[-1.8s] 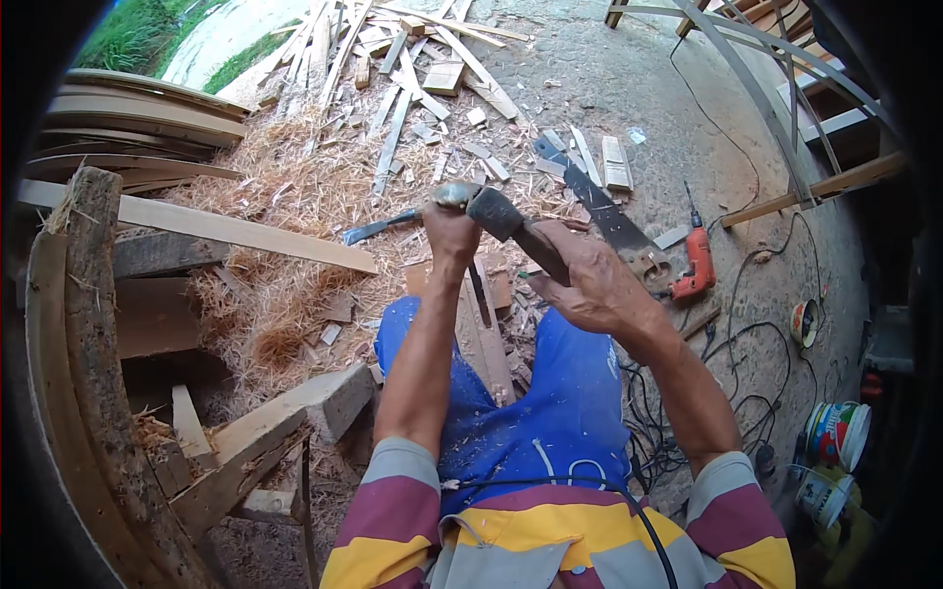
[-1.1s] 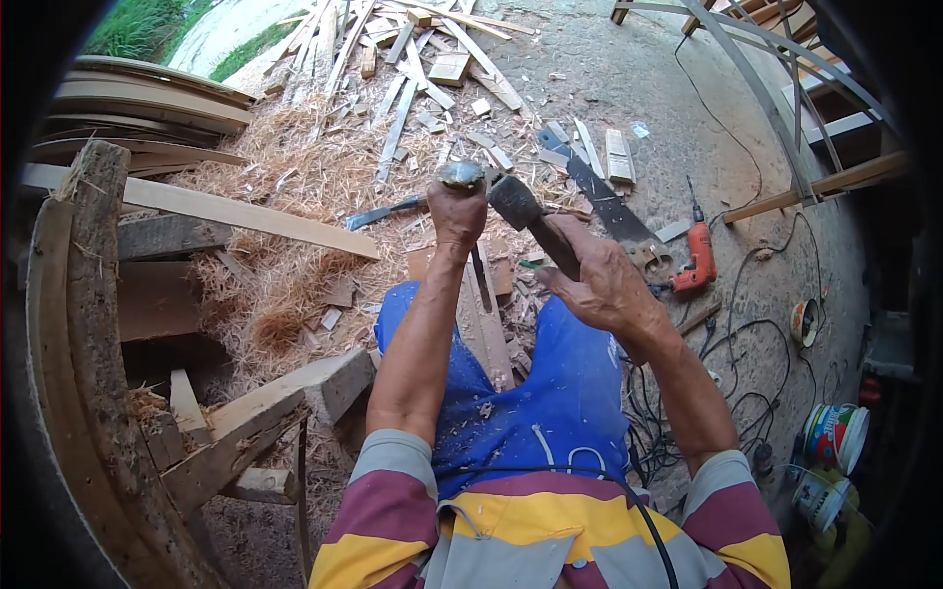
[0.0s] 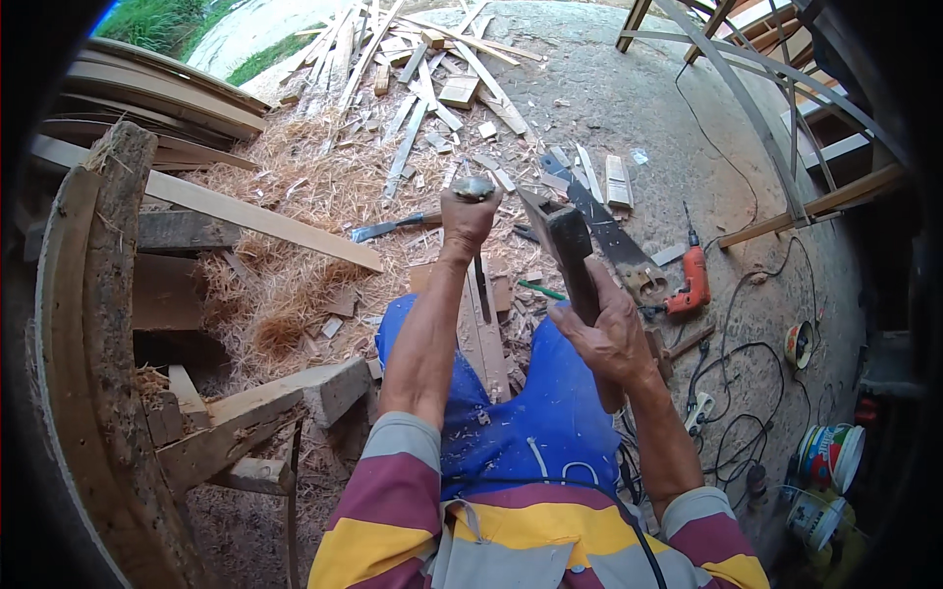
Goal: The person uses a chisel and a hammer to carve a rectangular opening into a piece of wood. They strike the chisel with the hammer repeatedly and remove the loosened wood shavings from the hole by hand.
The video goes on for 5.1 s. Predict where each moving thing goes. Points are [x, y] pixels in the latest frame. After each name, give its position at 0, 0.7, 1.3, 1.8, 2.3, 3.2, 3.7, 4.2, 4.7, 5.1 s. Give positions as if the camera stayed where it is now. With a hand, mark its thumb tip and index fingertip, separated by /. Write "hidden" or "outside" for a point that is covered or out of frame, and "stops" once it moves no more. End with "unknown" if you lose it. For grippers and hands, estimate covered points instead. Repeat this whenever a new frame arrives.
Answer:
chisel with a worn handle: [473, 206] [501, 264] [483, 225] [469, 220] [468, 201] [493, 282] [506, 328] [501, 296] [482, 227] [485, 228]
hatchet-style hammer with wooden handle: [578, 280] [595, 321] [590, 334] [567, 224] [575, 263] [530, 280] [573, 323] [582, 344] stops
left hand: [507, 196]/[496, 206] [528, 236]/[514, 241] [519, 212]/[502, 227] [497, 205]/[486, 208] [498, 198]/[490, 208] [515, 263]/[505, 262] [537, 296]/[523, 297] [530, 270]/[514, 281] [515, 223]/[497, 232] [518, 210]/[505, 225]
right hand: [561, 314]/[575, 259] [571, 343]/[587, 302] [565, 358]/[582, 325] [551, 260]/[569, 201] [562, 291]/[574, 248] [556, 314]/[560, 274] [565, 342]/[578, 306] [556, 365]/[574, 330] [554, 361]/[570, 329] [556, 357]/[571, 328]

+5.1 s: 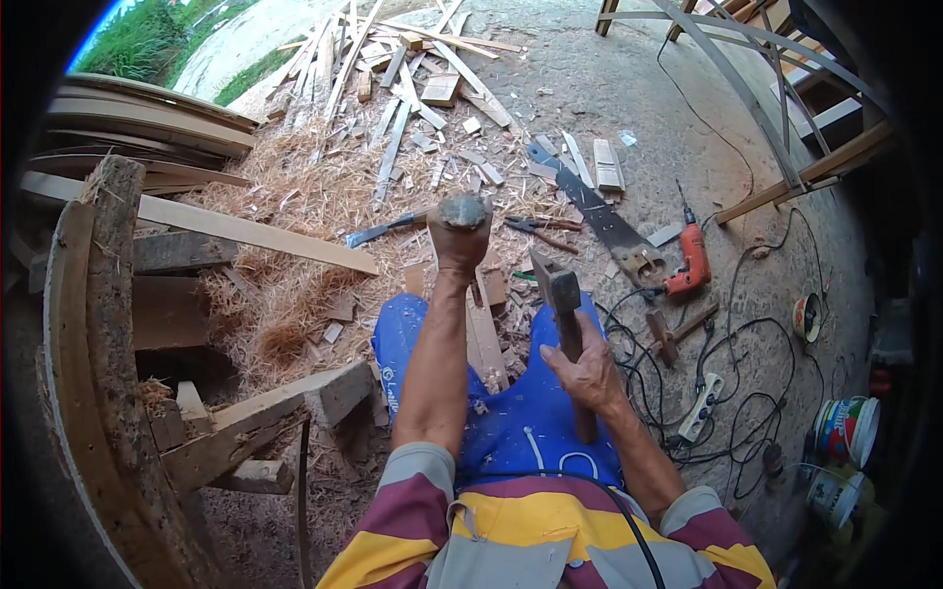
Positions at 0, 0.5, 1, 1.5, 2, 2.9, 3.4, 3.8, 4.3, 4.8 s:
chisel with a worn handle: [464, 222] [488, 263] [444, 189] [434, 206] [453, 193] [467, 262] [446, 218] [450, 209] [443, 218] [445, 189]
hatchet-style hammer with wooden handle: [569, 330] [569, 332] [588, 336] [574, 335] [567, 338] [545, 300] [520, 294] [562, 328] [578, 351] [575, 340]
left hand: [496, 201]/[484, 218] [494, 221]/[485, 234] [475, 180]/[458, 175] [474, 184]/[451, 187] [490, 178]/[481, 194] [492, 250]/[479, 251] [484, 228]/[479, 229] [477, 196]/[468, 208] [443, 169]/[435, 175] [479, 180]/[451, 174]
right hand: [546, 346]/[561, 315] [547, 356]/[560, 325] [563, 357]/[574, 327] [552, 358]/[562, 328] [547, 360]/[559, 329] [540, 337]/[553, 286] [529, 325]/[534, 279] [548, 347]/[561, 309] [560, 370]/[573, 330] [556, 363]/[568, 330]

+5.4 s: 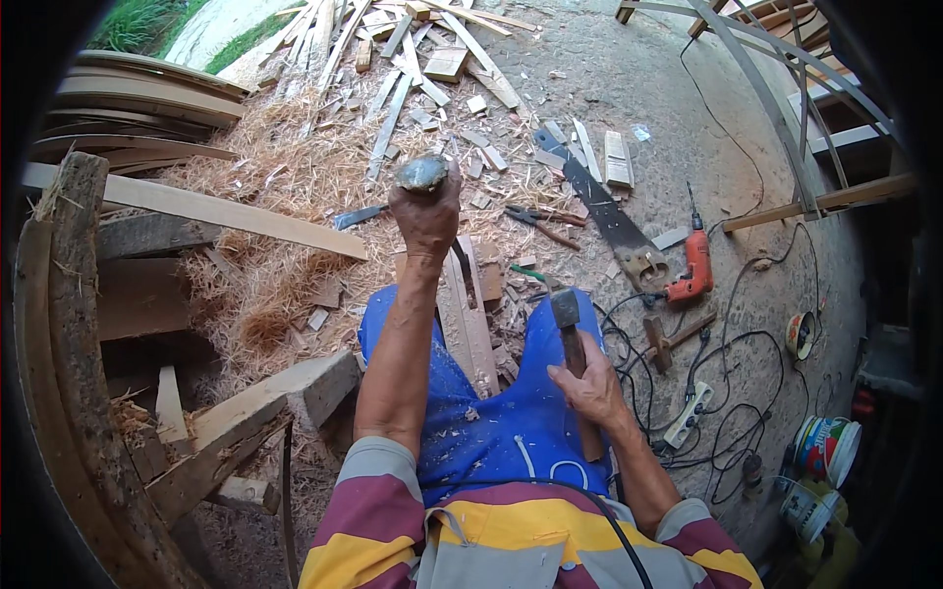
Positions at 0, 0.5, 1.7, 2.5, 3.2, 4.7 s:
chisel with a worn handle: [429, 191] [455, 218] [453, 209] [471, 209] hidden hidden
hatchet-style hammer with wooden handle: [573, 349] [568, 345] [520, 171] [582, 229] [626, 367] hidden
left hand: [461, 166]/[457, 181] [468, 172]/[467, 181] [468, 183]/[466, 192] [490, 172]/[491, 183] [481, 294]/[436, 248] [498, 300]/[439, 273]
right hand: [553, 371]/[565, 336] [548, 369]/[561, 335] [514, 211]/[519, 180] [519, 272]/[530, 230] [612, 378]/[633, 363] [514, 303]/[527, 269]

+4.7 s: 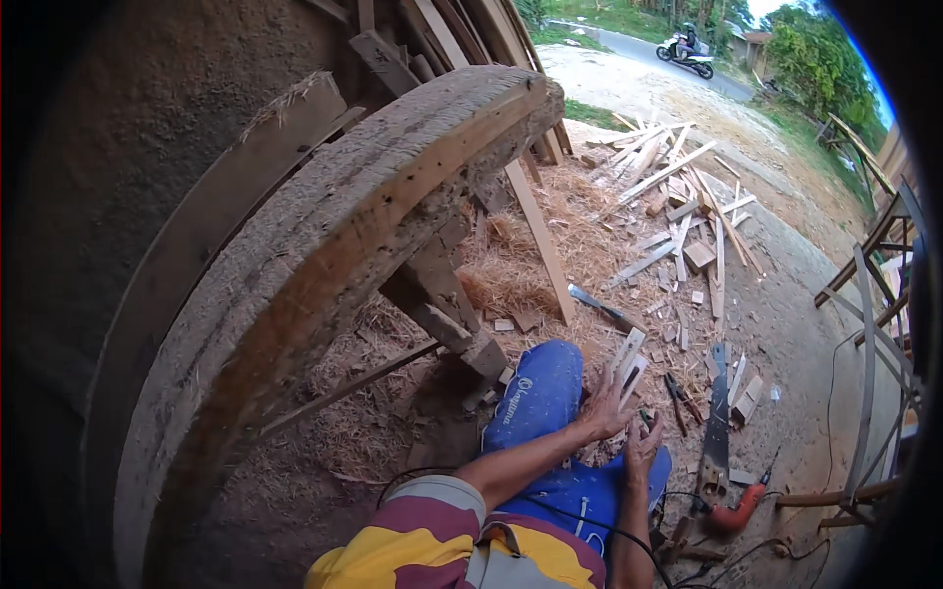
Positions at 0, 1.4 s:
wooden beam with rectangular slot: [620, 386] [598, 408]
left hand: [631, 412]/[613, 367] [529, 491]/[532, 447]
right hand: [634, 424]/[657, 412] [567, 426]/[612, 404]

